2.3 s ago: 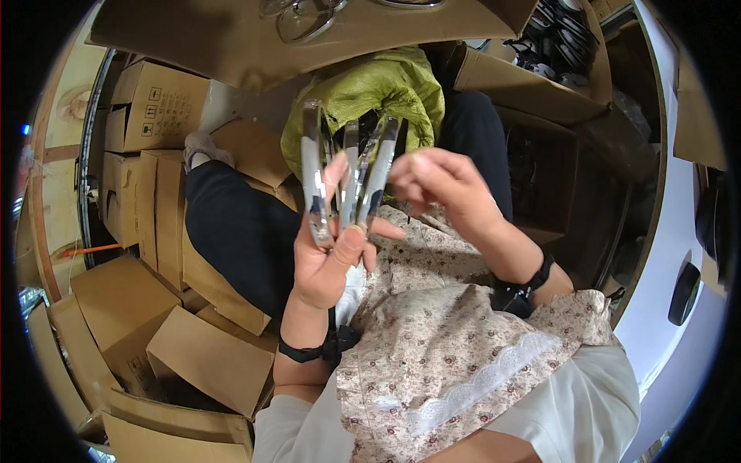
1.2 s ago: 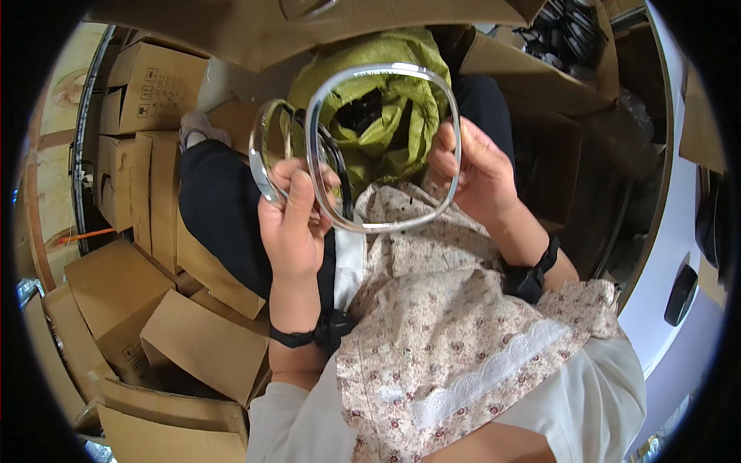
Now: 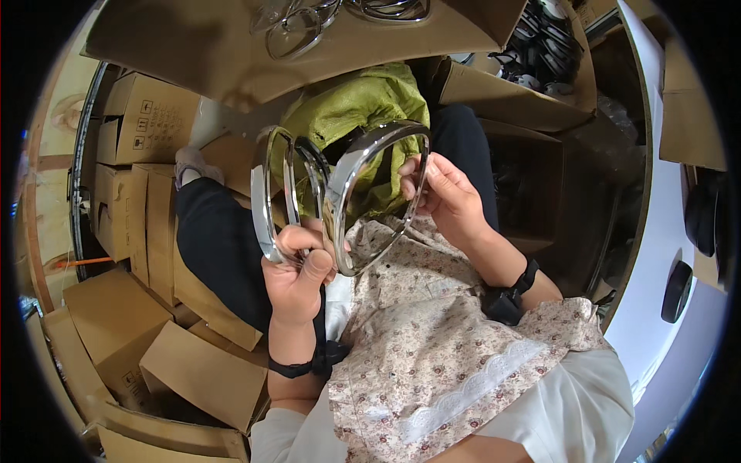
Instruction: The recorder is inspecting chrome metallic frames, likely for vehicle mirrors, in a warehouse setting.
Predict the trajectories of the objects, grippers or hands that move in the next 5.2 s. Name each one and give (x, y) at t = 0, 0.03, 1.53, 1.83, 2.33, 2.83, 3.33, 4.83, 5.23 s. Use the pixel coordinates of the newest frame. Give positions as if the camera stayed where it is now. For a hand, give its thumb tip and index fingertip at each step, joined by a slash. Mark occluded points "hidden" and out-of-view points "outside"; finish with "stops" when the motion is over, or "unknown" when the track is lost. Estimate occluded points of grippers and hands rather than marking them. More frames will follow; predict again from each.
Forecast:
chrome mirror frame: (377, 197) (377, 197) (363, 192) (362, 202) (469, 124) hidden hidden hidden hidden
chrome mirror frame: (310, 191) (312, 191) (335, 227) (338, 222) (294, 220) (371, 191) (369, 185) (363, 187) (370, 191)
chrome mirror frame: (274, 194) (276, 195) (291, 203) (299, 201) (262, 213) (319, 195) (238, 217) (287, 192) (296, 194)
left hand: (319, 255)/(321, 256) (325, 259)/(326, 261) (287, 202)/(307, 200) (292, 203)/(310, 202) (272, 206)/(269, 171) (355, 249)/(369, 207) (254, 218)/(275, 195) (301, 213)/(323, 207) (296, 217)/(318, 223)
right hand: (432, 163)/(406, 172) (433, 164)/(408, 171) (439, 161)/(420, 189) (414, 216)/(423, 226) (504, 162)/(510, 146) (410, 192)/(389, 200) (441, 160)/(424, 176) (454, 178)/(424, 191) (451, 154)/(422, 169)

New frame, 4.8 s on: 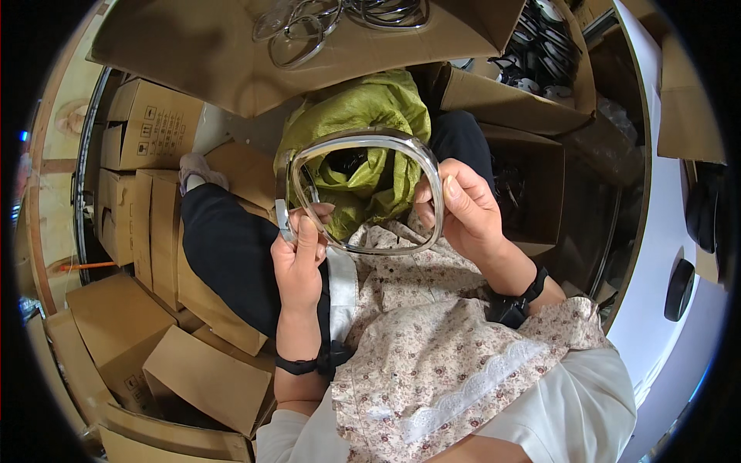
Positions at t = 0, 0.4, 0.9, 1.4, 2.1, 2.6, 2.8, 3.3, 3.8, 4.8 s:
chrome mirror frame: (366, 192) (371, 196) (366, 202) (363, 198) (362, 194) (355, 169) (356, 61) (381, 47) stops
chrome mirror frame: (292, 197) (301, 199) (299, 198) (306, 202) (307, 205) (286, 199) (294, 194) (326, 200) (332, 207) (341, 214)
left hand: (306, 217)/(327, 212) (300, 222)/(322, 227) (304, 245)/(322, 247) (293, 224)/(316, 231) (293, 218)/(316, 224) (274, 209)/(292, 192) (260, 216)/(290, 198) (246, 223)/(286, 210) (248, 222)/(290, 189) (302, 234)/(308, 185)
right hand: (454, 182)/(425, 195) (451, 159)/(423, 173) (445, 161)/(419, 173) (432, 162)/(411, 174) (426, 159)/(405, 171) (401, 139)/(394, 145) (398, 35)/(387, 37) (377, 142)/(351, 167) (391, 149)/(367, 172) (390, 165)/(377, 184)

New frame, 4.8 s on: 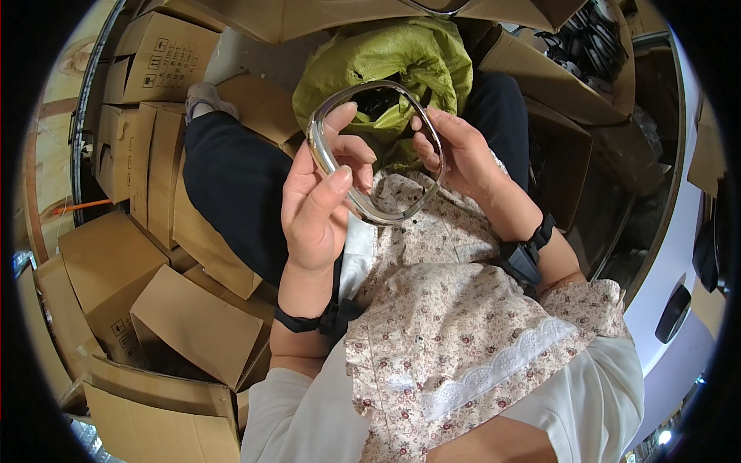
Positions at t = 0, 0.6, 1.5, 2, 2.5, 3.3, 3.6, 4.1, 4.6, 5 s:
chrome mirror frame: (376, 152) (379, 115) hidden hidden hidden hidden hidden hidden hidden hidden
green woven sack: (383, 89) (383, 89) (389, 99) (394, 103) (388, 97) (384, 79) stops
bunch of chrome mirror frames: hidden hidden hidden hidden hidden (365, 96) (390, 133) (374, 154) (356, 151) (358, 166)
chrome mirror frame: hidden hidden hidden hidden hidden hidden (394, 156) (385, 177) (375, 173) (378, 170)
left hand: (336, 165)/(346, 111) (380, 195)/(342, 107) (367, 112)/(366, 109) (378, 132)/(375, 130) (355, 119)/(354, 117) (330, 90)/(342, 89) (359, 154)/(370, 137) (354, 171)/(353, 141) (290, 165)/(352, 143) (272, 162)/(355, 125)
right hand: (433, 110)/(416, 127) (445, 83)/(429, 98) (416, 126)/(415, 123) (419, 131)/(422, 135) (416, 125)/(416, 127) (429, 69)/(416, 71) (455, 98)/(438, 83) (443, 176)/(449, 135) (432, 139)/(426, 146) (440, 126)/(430, 141)

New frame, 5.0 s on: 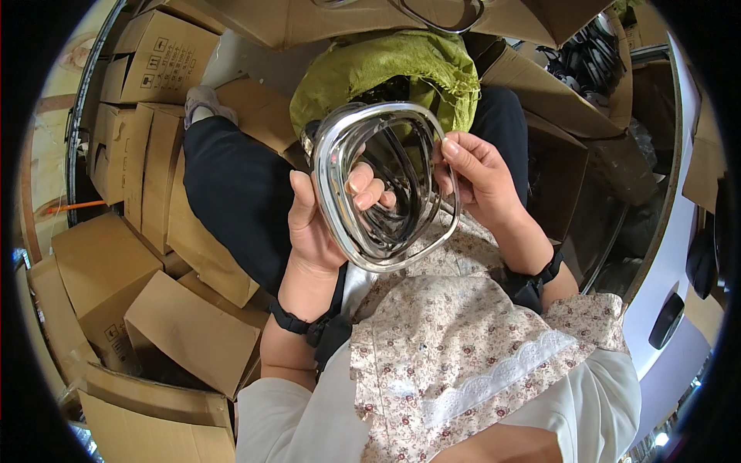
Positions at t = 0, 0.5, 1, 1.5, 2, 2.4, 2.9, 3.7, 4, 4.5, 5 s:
bunch of chrome mirror frames: (368, 183) (362, 173) (358, 166) (358, 164) (349, 160) (336, 163) (311, 163) (308, 159) (321, 164) (320, 164) (331, 158)
chrome mirror frame: (387, 186) (393, 165) (391, 160) (388, 153) (393, 150) (416, 181) (428, 176) (402, 167) (405, 162) (438, 123) (487, 106)
left hand: (282, 175)/(366, 140) (297, 180)/(339, 154) (298, 169)/(329, 136) (308, 168)/(328, 142) (327, 190)/(332, 148) (329, 186)/(312, 135) (338, 192)/(305, 136) (340, 179)/(303, 139) (346, 169)/(318, 136) (304, 168)/(288, 134) (286, 173)/(291, 134)
right hand: (448, 143)/(437, 157) (466, 131)/(449, 149) (468, 125)/(445, 134) (448, 133)/(431, 137) (441, 138)/(426, 128) (452, 143)/(447, 122) (448, 155)/(448, 127) (464, 173)/(463, 144) (474, 203)/(449, 135) (515, 94)/(484, 81) (559, 109)/(542, 87)

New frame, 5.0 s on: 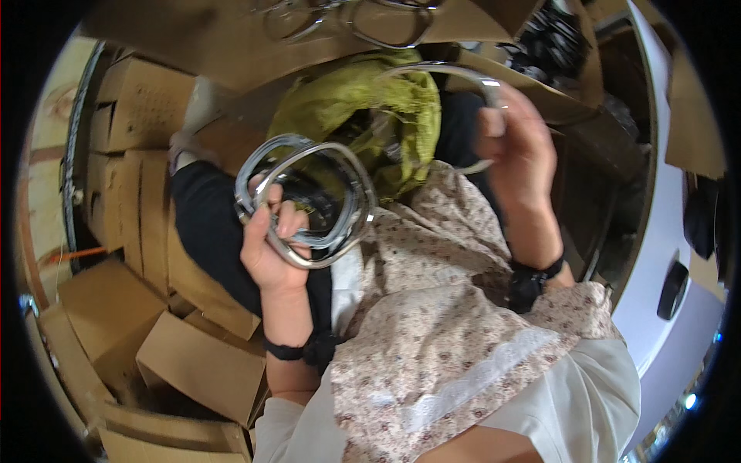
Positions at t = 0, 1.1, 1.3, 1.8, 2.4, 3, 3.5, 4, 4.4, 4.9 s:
bunch of chrome mirror frames: (299, 194) (305, 204) (303, 203) (301, 207) (288, 211) (284, 210) (276, 213) (267, 213) (273, 210) (284, 204)
chrome mirror frame: (317, 205) (341, 214) (346, 201) (347, 184) (349, 189) (352, 187) (352, 186) (350, 190) (353, 186) outside
left hand: (260, 214)/(261, 177) (254, 201)/(274, 174) (259, 205)/(281, 173) (264, 208)/(280, 182) (279, 229)/(273, 176) (291, 228)/(273, 176) (291, 218)/(269, 178) (294, 226)/(270, 182) (282, 222)/(267, 183) (265, 208)/(264, 185)
right hand: (512, 106)/(492, 87) (395, 176)/(397, 158) (407, 162)/(402, 144) (418, 143)/(407, 132) (415, 143)/(400, 135) (420, 141)/(403, 135) (421, 139)/(404, 132) (408, 143)/(392, 140) (419, 143)/(398, 143) outside

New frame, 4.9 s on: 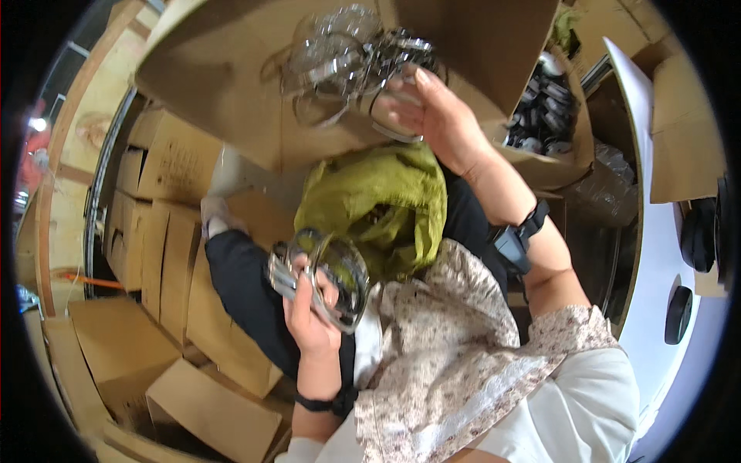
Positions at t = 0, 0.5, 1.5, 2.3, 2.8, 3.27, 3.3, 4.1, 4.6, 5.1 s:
bunch of chrome mirror frames: (318, 278) (328, 276) (323, 280) (321, 282) (320, 277) (333, 276) (334, 277) (336, 275) (326, 278) (324, 276)
chrome mirror frame: hidden (364, 267) (376, 268) (369, 276) (375, 255) (384, 262) (384, 263) (382, 263) (368, 279) (367, 275)
left hand: (302, 280)/(302, 260) (297, 277)/(306, 257) (301, 277)/(305, 264) (306, 283)/(309, 270) (307, 270)/(310, 260) (318, 267)/(322, 257) (319, 267)/(322, 257) (322, 275)/(322, 262) (314, 271)/(312, 254) (305, 273)/(306, 256)
right hand: (424, 76)/(404, 72) (404, 241)/(393, 247) (430, 213)/(403, 238) (411, 230)/(395, 246) (430, 242)/(412, 235) (423, 327)/(388, 221) (419, 328)/(387, 220) (425, 306)/(386, 245) (423, 287)/(392, 279) (417, 280)/(408, 289)

